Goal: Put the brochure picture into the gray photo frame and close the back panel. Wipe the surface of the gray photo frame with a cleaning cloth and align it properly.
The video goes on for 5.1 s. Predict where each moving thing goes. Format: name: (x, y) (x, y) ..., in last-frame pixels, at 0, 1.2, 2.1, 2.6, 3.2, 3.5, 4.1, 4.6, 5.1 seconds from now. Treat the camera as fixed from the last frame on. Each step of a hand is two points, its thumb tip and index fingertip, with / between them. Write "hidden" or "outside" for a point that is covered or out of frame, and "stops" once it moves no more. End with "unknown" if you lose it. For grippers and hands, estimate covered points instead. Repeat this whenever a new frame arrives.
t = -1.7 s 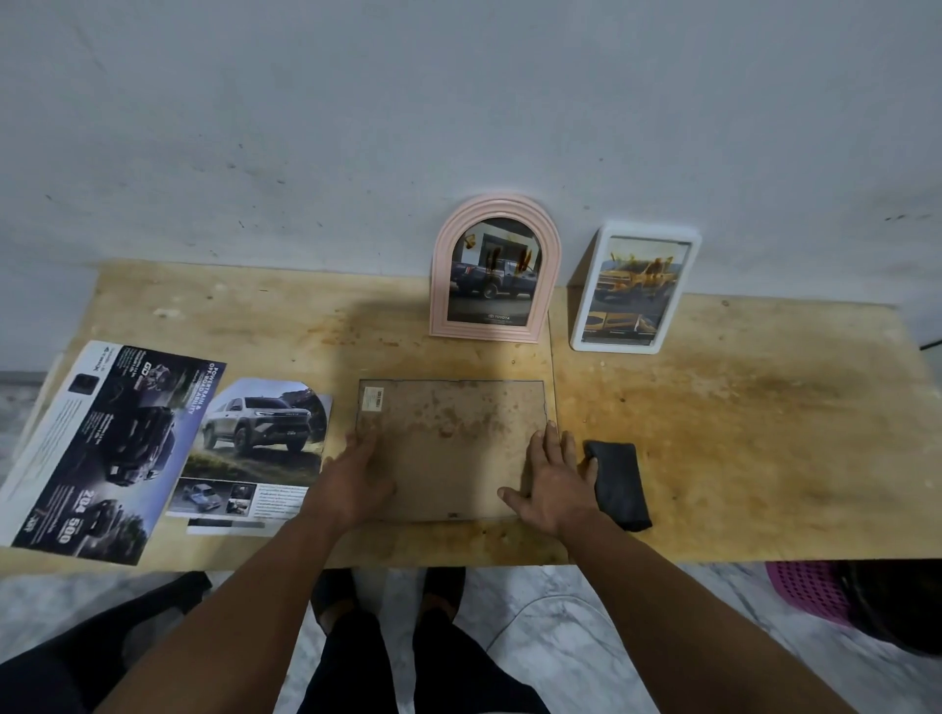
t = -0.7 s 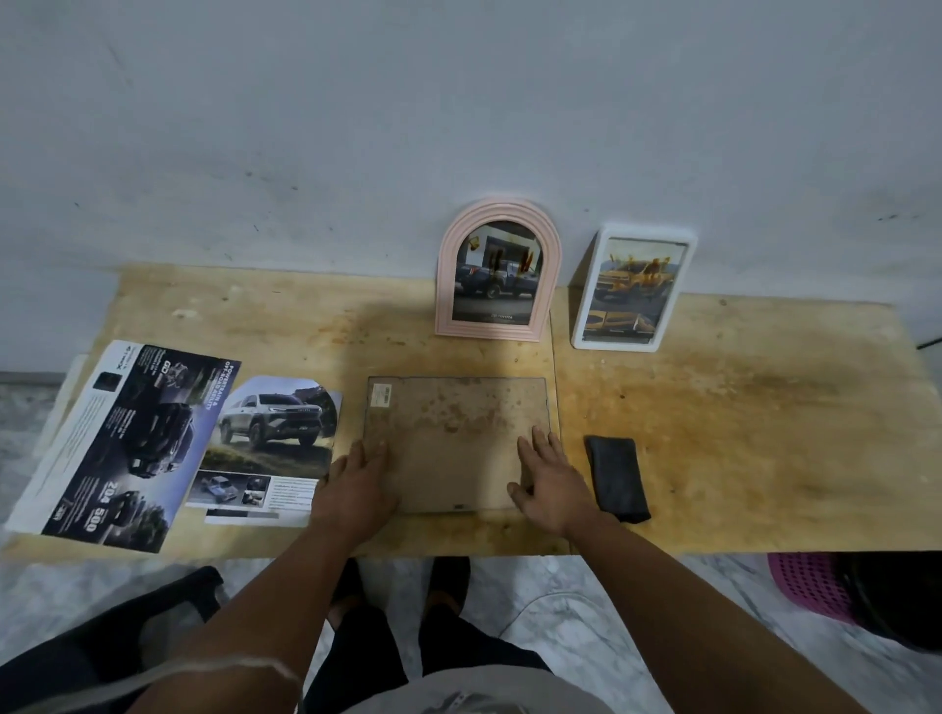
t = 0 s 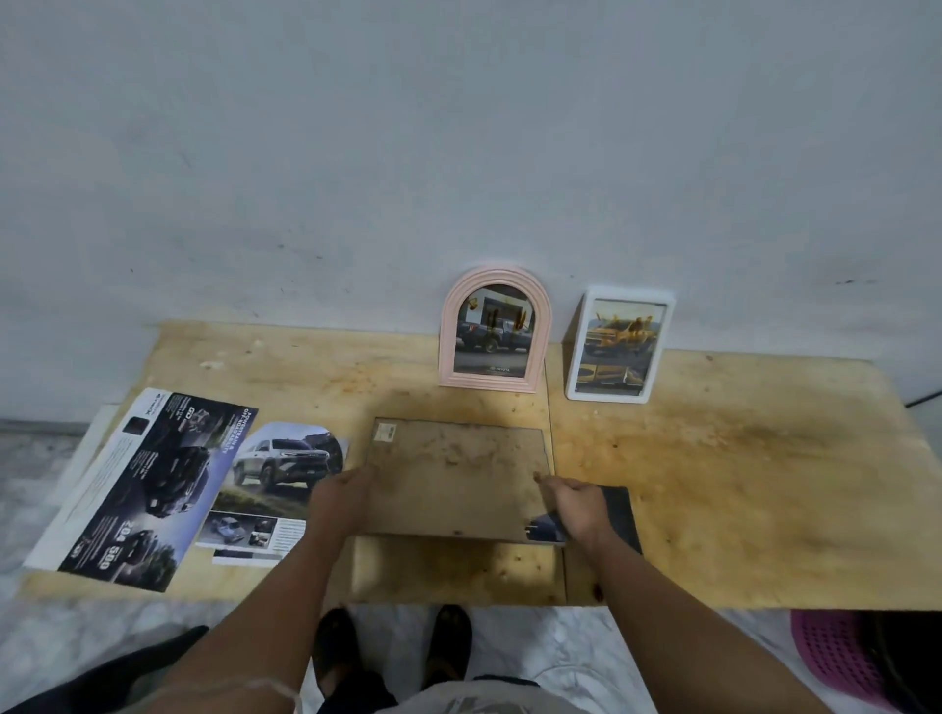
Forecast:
gray rectangular photo frame: (456, 480) (481, 425) (446, 477) stops
black cleaning cloth: (621, 515) (621, 515) (621, 515) (604, 527) (595, 537) (567, 548) (443, 610) (421, 584) (415, 433)
left hand: (377, 465)/(369, 482) (385, 408)/(397, 402) (387, 450)/(370, 447) (404, 487)/(400, 457) (368, 537)/(359, 494) (365, 556)/(363, 502) (322, 647)/(307, 577) (355, 581)/(341, 524) (387, 540)/(354, 473)
right hand: (544, 483)/(546, 506) (609, 417)/(578, 439) (532, 456)/(538, 485) (591, 504)/(615, 489) (586, 552)/(600, 553) (572, 537)/(571, 541) (454, 620)/(439, 590) (430, 582)/(429, 574) (431, 417)/(423, 422)

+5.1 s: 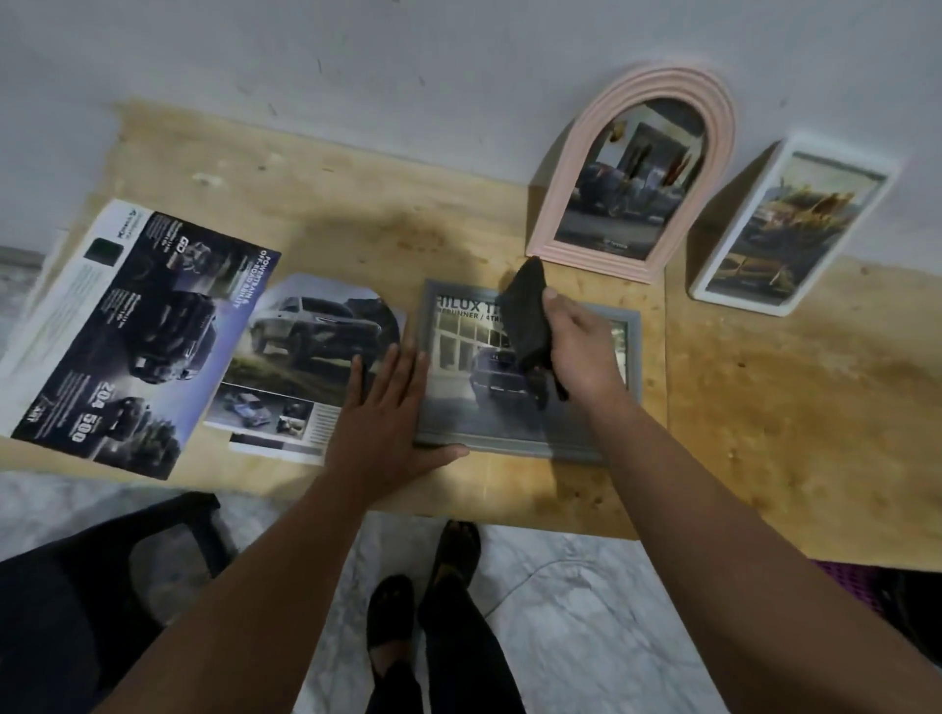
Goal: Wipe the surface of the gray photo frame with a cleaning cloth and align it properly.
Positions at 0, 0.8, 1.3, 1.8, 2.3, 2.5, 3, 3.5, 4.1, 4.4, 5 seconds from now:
black cleaning cloth: (527, 314) (447, 333) (453, 377) (478, 400) (451, 364) (447, 404) (506, 330) (480, 395) (502, 403) (507, 325) (529, 353)
right hand: (547, 294)/(526, 301) (456, 359)/(457, 341) (457, 410)/(455, 368) (482, 381)/(463, 375) (456, 391)/(452, 380) (462, 421)/(450, 416) (507, 358)/(503, 348) (488, 422)/(482, 407) (503, 402)/(486, 380) (518, 345)/(508, 323) (539, 344)/(528, 318)

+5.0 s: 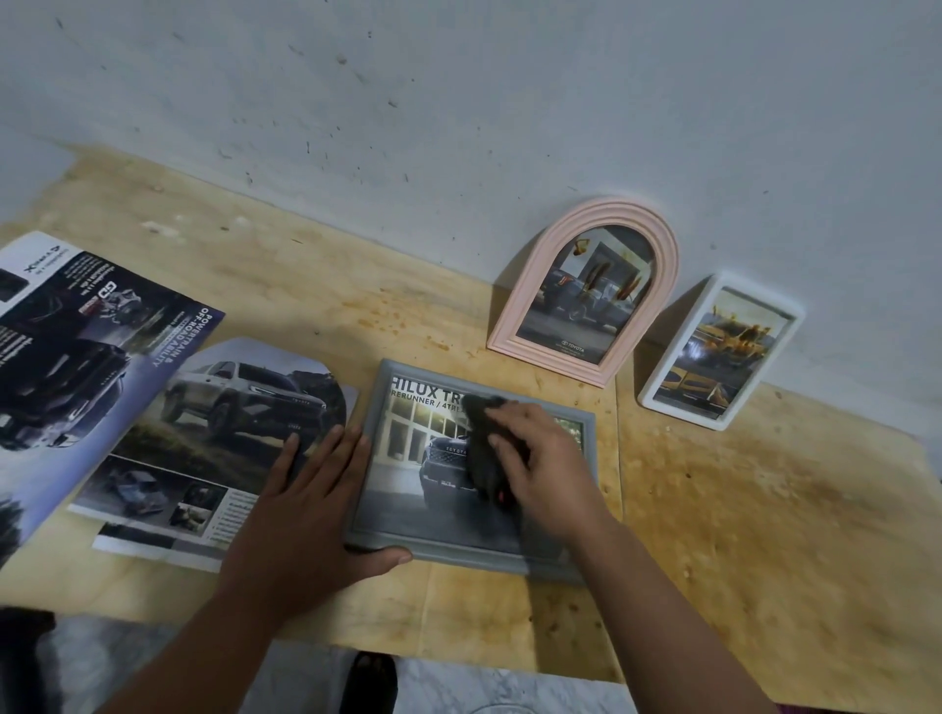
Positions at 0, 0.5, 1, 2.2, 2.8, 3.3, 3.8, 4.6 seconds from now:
black cleaning cloth: (487, 446) (442, 526) (472, 461) (480, 486) (581, 453) (509, 425) (505, 422) (561, 445)
right hand: (499, 436)/(489, 408) (456, 530)/(432, 506) (486, 496)/(466, 471) (487, 524)/(487, 476) (590, 451)/(579, 428) (512, 453)/(512, 416) (510, 453)/(503, 429) (590, 425)/(568, 427)

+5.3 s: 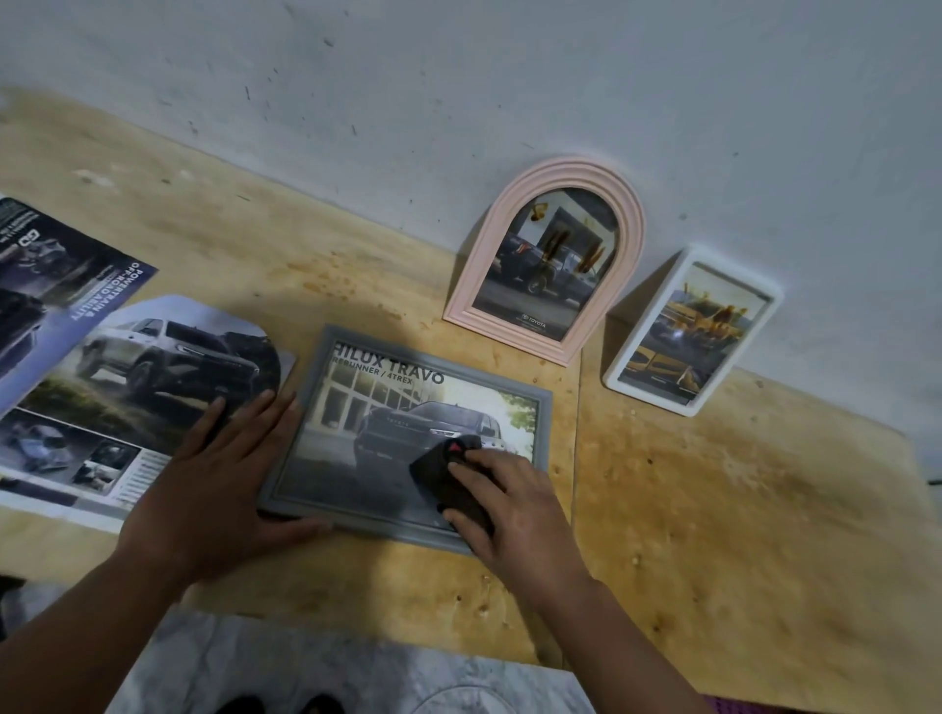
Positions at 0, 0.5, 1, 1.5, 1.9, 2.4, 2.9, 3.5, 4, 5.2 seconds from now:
black cleaning cloth: (446, 474) (453, 467) (431, 382) (414, 453) (508, 406) (441, 513) (513, 454) (411, 510) (514, 406) (391, 453)
right hand: (452, 508)/(458, 466) (457, 490)/(468, 477) (446, 408)/(443, 377) (432, 483)/(421, 452) (516, 426)/(517, 399) (458, 547)/(445, 519) (522, 491)/(520, 461) (394, 577)/(397, 561) (514, 421)/(517, 411) (396, 483)/(391, 459)

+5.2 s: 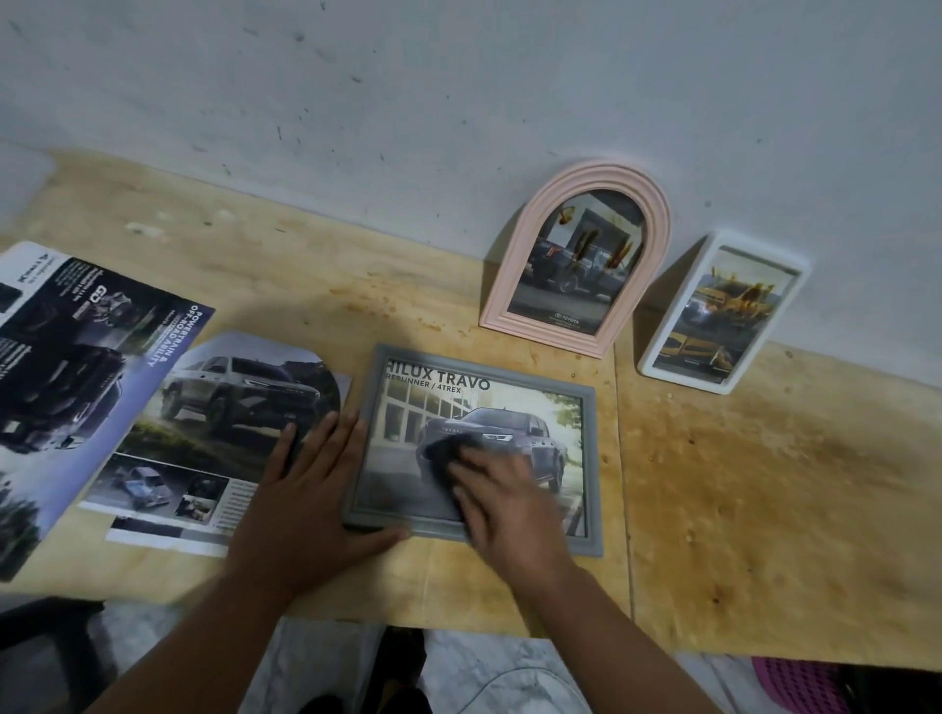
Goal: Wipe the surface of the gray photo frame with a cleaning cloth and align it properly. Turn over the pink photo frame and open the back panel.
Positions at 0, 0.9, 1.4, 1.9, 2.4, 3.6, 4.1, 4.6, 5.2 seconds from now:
gray rectangular photo frame: (477, 448) (477, 448) (477, 448) (477, 448) (477, 448) (359, 233) (348, 186) (340, 190) (340, 190)
black cleaning cloth: (449, 459) (412, 375) (475, 413) (668, 512) stops
left hand: (401, 528)/(358, 424) (403, 528)/(352, 425) (402, 531)/(356, 423) (403, 527)/(353, 427) (404, 529)/(353, 424) (210, 183)/(242, 197) (245, 146)/(203, 135) (336, 236)/(299, 213) (542, 270)/(501, 241)
right hand: (461, 487)/(453, 466) (424, 391)/(415, 378) (491, 409)/(476, 395) (700, 513)/(689, 518) (635, 495)/(635, 478) (478, 304)/(490, 260) (437, 260)/(465, 226) (461, 312)/(493, 275) (652, 265)/(672, 272)

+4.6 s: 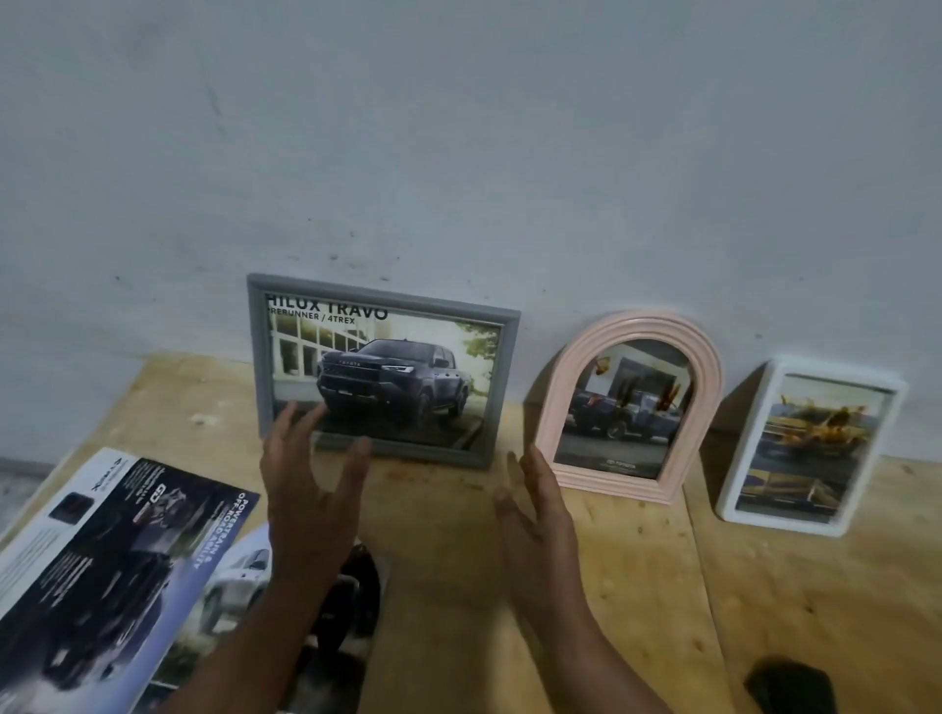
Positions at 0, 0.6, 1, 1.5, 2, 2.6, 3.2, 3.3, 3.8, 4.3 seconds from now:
pink arched photo frame: (629, 406) (630, 405) (639, 478) (602, 663) outside outside outside outside outside outside
brown arched back panel: hidden hidden hidden (590, 620) (561, 710) (551, 705) outside outside (640, 492) (607, 502)
arched truck picture with white back: (627, 409) (630, 410) (638, 481) hidden hidden hidden hidden hidden outside outside
left hand: (365, 440)/(334, 408) (583, 431)/(536, 399) (563, 487)/(570, 464) outside/(571, 697) outside outside/(470, 666) outside/(475, 675) outside/(477, 675) outside/(477, 683) outside/(476, 682)
right hand: (500, 489)/(530, 441) (707, 418)/(733, 412) (755, 499)/(717, 491) (782, 612)/(708, 619) (671, 703)/(675, 658) outside/(688, 713) outside outside/(720, 710) (759, 522)/(751, 500) (675, 642)/(673, 665)

